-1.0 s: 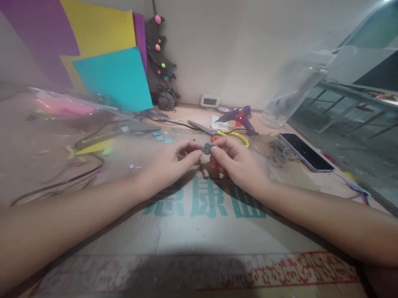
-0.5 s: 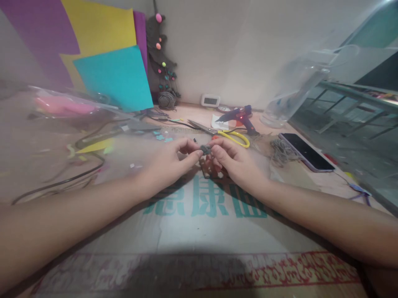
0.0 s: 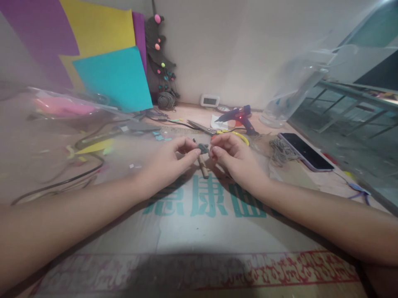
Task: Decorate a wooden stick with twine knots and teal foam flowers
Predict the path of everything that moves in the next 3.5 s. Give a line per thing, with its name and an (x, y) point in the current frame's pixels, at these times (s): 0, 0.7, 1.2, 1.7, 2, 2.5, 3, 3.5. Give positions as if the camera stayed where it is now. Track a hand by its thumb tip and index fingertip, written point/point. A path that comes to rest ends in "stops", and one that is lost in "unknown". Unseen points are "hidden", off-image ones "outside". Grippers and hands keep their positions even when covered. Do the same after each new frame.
right hand: (212, 148)/(213, 145) (212, 154)/(211, 145) (213, 157)/(212, 146) (219, 159)/(219, 151) (209, 152)/(214, 151) (215, 148)/(213, 144) (213, 151)/(216, 143) (215, 153)/(223, 151)

